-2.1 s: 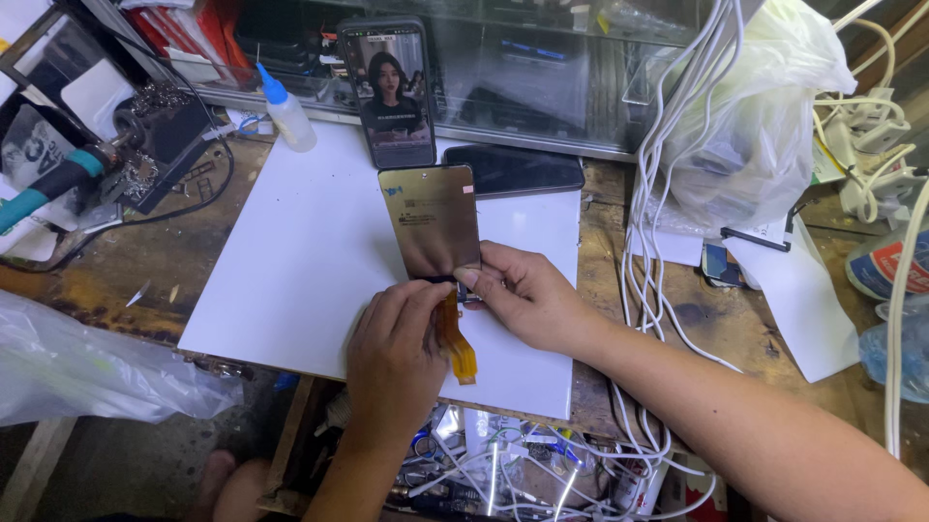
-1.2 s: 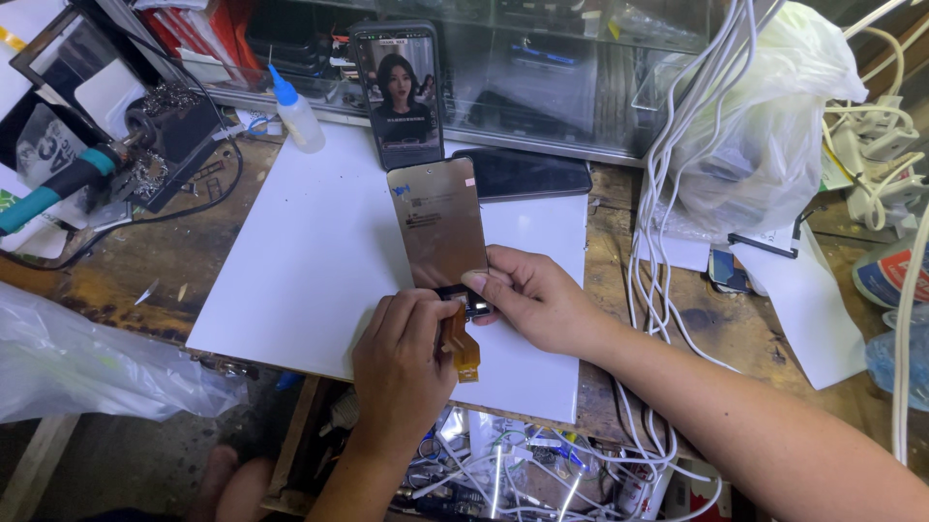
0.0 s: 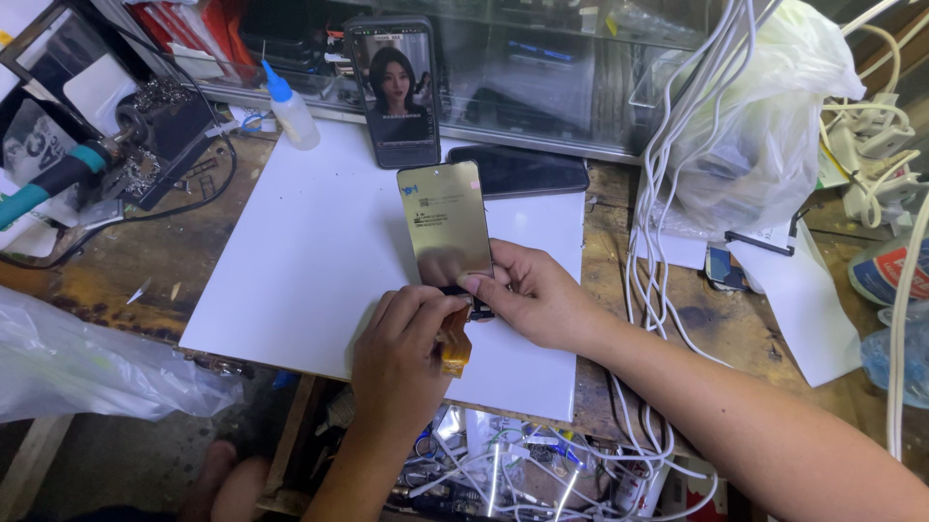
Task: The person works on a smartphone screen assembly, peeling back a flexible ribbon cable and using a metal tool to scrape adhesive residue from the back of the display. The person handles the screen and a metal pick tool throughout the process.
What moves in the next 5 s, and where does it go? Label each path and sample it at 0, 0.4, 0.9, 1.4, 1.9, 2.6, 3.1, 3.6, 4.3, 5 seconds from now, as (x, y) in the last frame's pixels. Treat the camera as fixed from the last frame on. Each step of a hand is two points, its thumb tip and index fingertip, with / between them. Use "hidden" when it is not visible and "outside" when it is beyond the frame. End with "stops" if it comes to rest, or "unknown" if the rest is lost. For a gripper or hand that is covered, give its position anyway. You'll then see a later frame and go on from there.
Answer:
smartphone screen assembly with orange ribbon cable: (447, 235) (452, 232) (457, 224) (453, 226) (452, 229) (463, 222) (456, 227) (448, 233) stops
left hand: (460, 329)/(457, 305) (462, 329)/(457, 306) (450, 333)/(462, 284) (452, 325)/(457, 295) (449, 337)/(453, 304) (458, 321)/(448, 283) (456, 326)/(462, 290) (482, 328)/(486, 297) (482, 321)/(478, 305) (484, 324)/(477, 313)
right hand: (469, 285)/(451, 272) (470, 281)/(451, 267) (473, 274)/(452, 248) (470, 276)/(449, 254) (471, 278)/(452, 262) (477, 268)/(457, 247) (473, 277)/(454, 251) (476, 263)/(452, 264) (472, 264)/(447, 264) (475, 271)/(451, 263)

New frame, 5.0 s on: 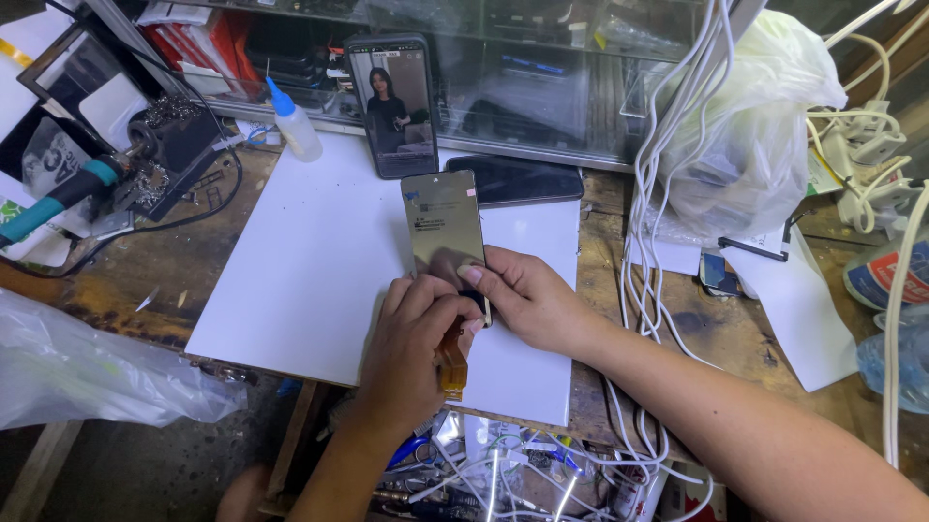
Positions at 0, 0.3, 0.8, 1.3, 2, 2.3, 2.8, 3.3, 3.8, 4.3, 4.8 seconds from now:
smartphone screen assembly with orange ribbon cable: (444, 241) (444, 238) (443, 240) (446, 242) (443, 244) (443, 245) (448, 238) (445, 237) (450, 236) (459, 230) (461, 229)
left hand: (479, 328)/(472, 318) (483, 330)/(478, 306) (474, 334)/(473, 314) (476, 333)/(468, 315) (478, 336)/(475, 317) (476, 334)/(468, 320) (460, 339)/(464, 292) (454, 341)/(460, 304) (454, 329)/(457, 297) (454, 337)/(456, 308) (460, 339)/(455, 314)
right hand: (470, 276)/(447, 268) (471, 271)/(448, 271) (474, 287)/(446, 273) (468, 281)/(453, 281) (469, 287)/(452, 285) (468, 285)/(451, 285) (468, 277)/(449, 274) (465, 290)/(448, 273) (463, 285)/(447, 262) (466, 276)/(455, 250) (471, 274)/(458, 243)

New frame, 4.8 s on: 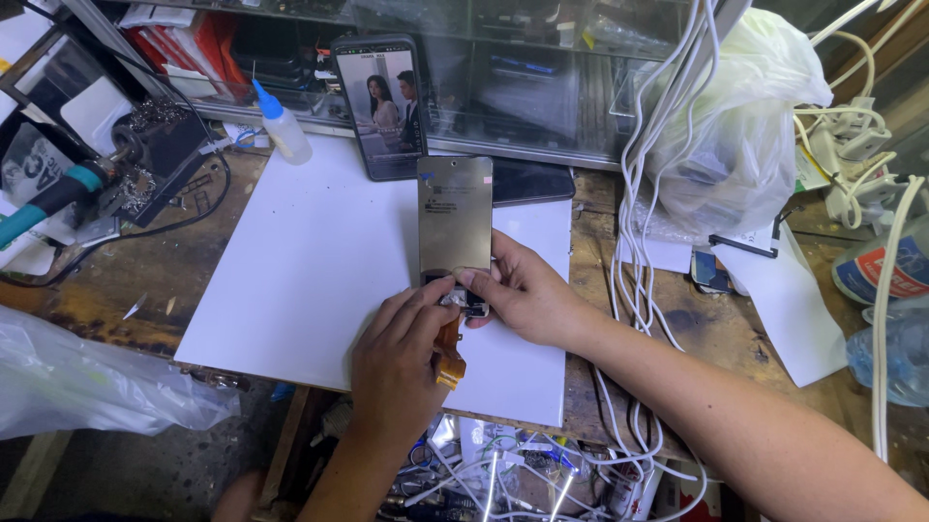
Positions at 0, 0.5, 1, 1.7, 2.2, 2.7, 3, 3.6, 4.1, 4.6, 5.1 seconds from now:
smartphone screen assembly with orange ribbon cable: (454, 232) (451, 235) (449, 235) (455, 229) (478, 214) (465, 229) (428, 271) (381, 255) (380, 254) (378, 253) (348, 269)
left hand: (455, 343)/(450, 318) (453, 340)/(455, 308) (445, 343)/(446, 318) (454, 339)/(443, 324) (443, 335)/(454, 307) (429, 316)/(413, 309) (433, 318)/(431, 315) (418, 313)/(397, 288) (425, 325)/(396, 288) (427, 323)/(396, 285) (421, 321)/(399, 299)
right hand: (465, 277)/(451, 246) (461, 283)/(447, 248) (461, 281)/(447, 241) (465, 272)/(451, 239) (481, 253)/(470, 230) (471, 268)/(458, 236) (457, 312)/(433, 290) (449, 316)/(473, 330) (451, 313)/(475, 327) (449, 313)/(471, 326) (450, 307)/(467, 320)

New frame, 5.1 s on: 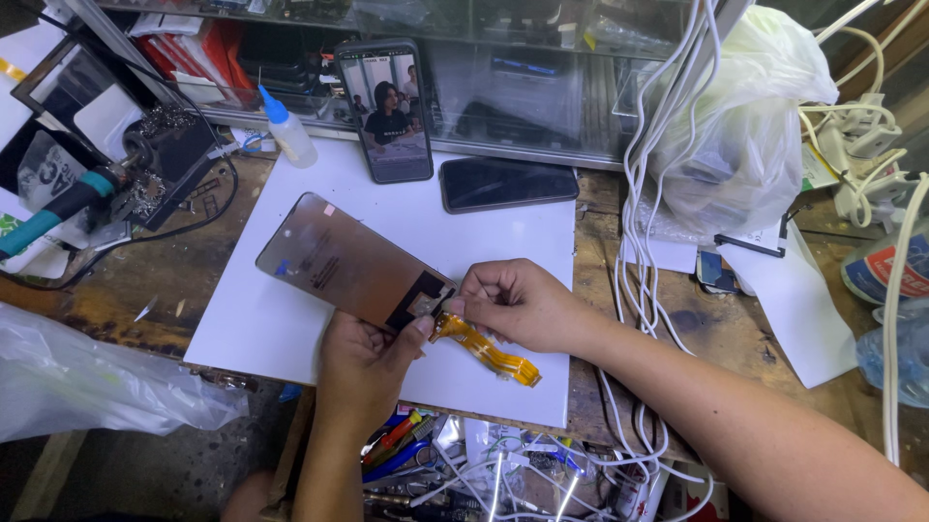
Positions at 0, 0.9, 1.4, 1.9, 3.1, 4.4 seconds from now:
smartphone screen assembly with orange ribbon cable: (353, 270) (346, 279) (353, 284) (359, 285) (321, 284) (317, 291)
left hand: (425, 322)/(403, 300) (423, 321)/(415, 309) (429, 328)/(414, 311) (434, 331)/(425, 321) (395, 308)/(399, 304) (393, 311)/(401, 313)
right hand: (454, 308)/(471, 321) (477, 304)/(466, 303) (466, 310)/(460, 300) (467, 308)/(469, 308) (462, 320)/(453, 304) (467, 313)/(462, 300)

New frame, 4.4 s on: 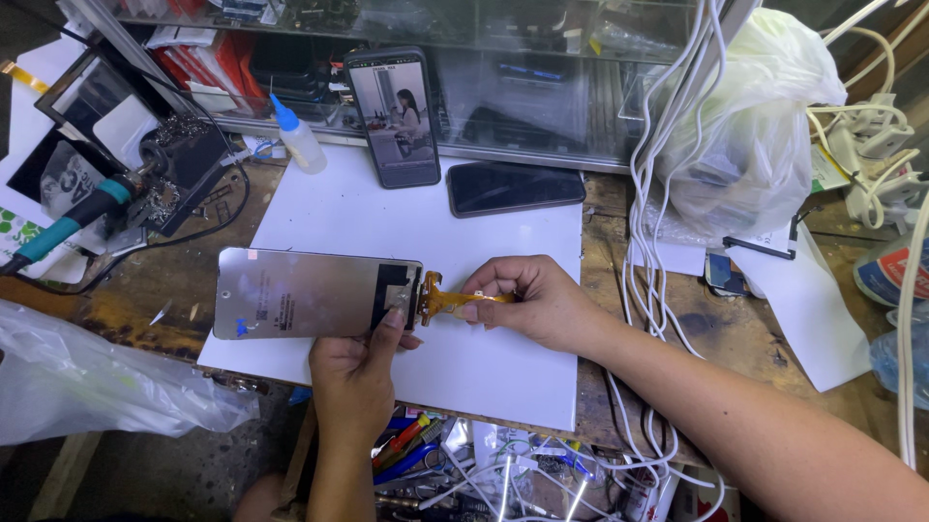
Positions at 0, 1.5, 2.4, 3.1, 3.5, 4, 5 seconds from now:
smartphone screen assembly with orange ribbon cable: (321, 296) (310, 301) (304, 302) stops
left hand: (396, 316)/(404, 317) (391, 311)/(401, 314) (376, 306)/(391, 303) stops
right hand: (470, 317)/(464, 304) (473, 308)/(475, 291) (477, 296)/(472, 236) (483, 273)/(486, 260) (498, 255)/(514, 247) (496, 255)/(518, 259) (506, 249)/(501, 238)

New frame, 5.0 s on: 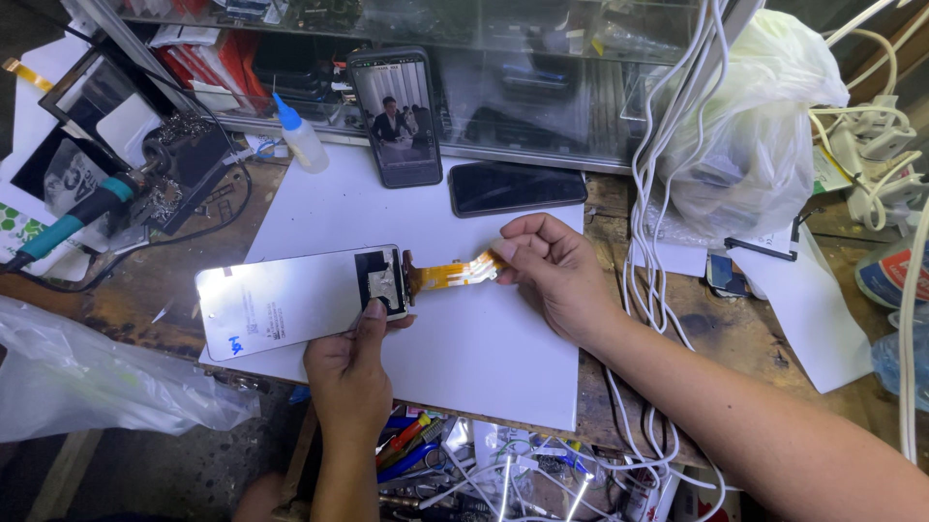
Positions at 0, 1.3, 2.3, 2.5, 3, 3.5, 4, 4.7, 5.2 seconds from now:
smartphone screen assembly with orange ribbon cable: (305, 300) (357, 313) (360, 324) (356, 324) (361, 318) (371, 317) (359, 318) (372, 319) (379, 319)
left hand: (376, 305)/(390, 299) (430, 318)/(429, 311) (429, 318)/(428, 311) (425, 317)/(422, 314) (431, 323)/(432, 314) (438, 323)/(435, 313) (423, 321)/(423, 315) (424, 345)/(422, 331) (431, 348)/(431, 338)
right hand: (508, 247)/(503, 236) (471, 317)/(471, 325) (478, 305)/(463, 304) (480, 311)/(461, 307) (463, 314)/(473, 325) (473, 291)/(467, 293) (493, 262)/(483, 252) (536, 251)/(481, 296) (484, 319)/(496, 326)

